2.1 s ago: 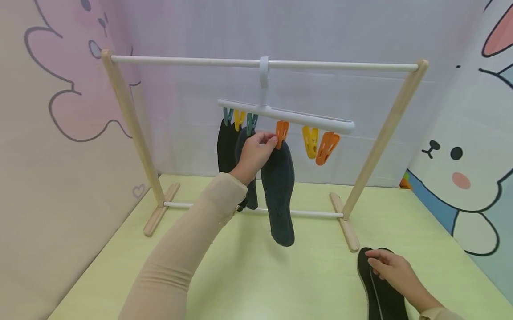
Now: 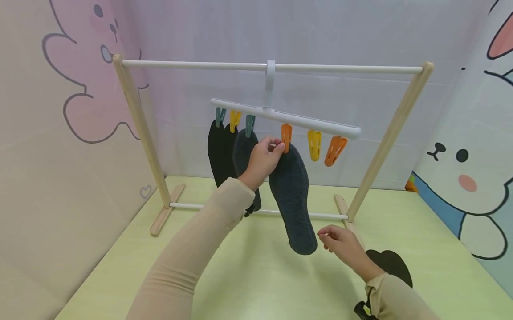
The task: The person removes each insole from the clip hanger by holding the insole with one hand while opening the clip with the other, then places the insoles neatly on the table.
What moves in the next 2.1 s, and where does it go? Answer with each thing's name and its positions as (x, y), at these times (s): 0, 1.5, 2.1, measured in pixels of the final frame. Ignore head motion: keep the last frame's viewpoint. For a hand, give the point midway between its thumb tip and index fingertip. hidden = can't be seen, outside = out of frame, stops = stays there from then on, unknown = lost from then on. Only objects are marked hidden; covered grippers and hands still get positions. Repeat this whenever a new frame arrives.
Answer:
right hand: (317, 236) (302, 219) unknown

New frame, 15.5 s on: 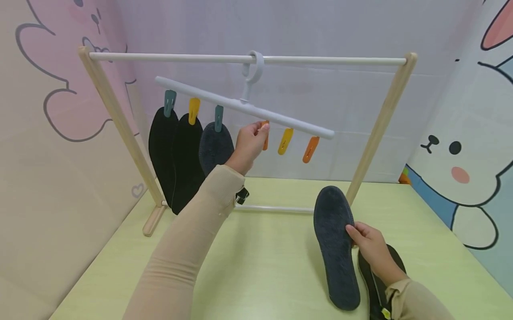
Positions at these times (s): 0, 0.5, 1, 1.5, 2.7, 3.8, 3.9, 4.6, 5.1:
dark blue-gray insole: (336, 245) (340, 248) (345, 249) (347, 254) (355, 260) (362, 267) (362, 269) (371, 273) (377, 275)
right hand: (345, 228) (348, 232) (353, 231) (353, 237) (363, 243) (371, 249) (370, 249) (378, 253) (386, 256)

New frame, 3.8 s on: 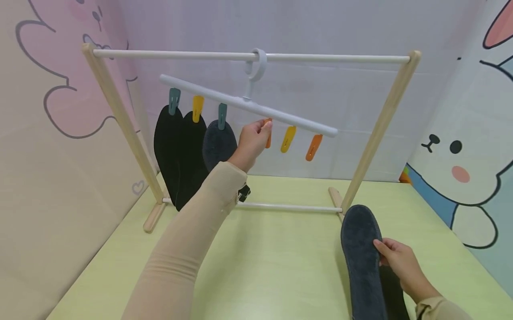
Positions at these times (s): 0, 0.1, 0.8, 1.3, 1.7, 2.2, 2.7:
dark blue-gray insole: (363, 265) (362, 266) (371, 271) (378, 273) (385, 273) (388, 268) (393, 271)
right hand: (372, 247) (371, 247) (379, 251) (387, 253) (395, 254) (397, 251) (402, 256)

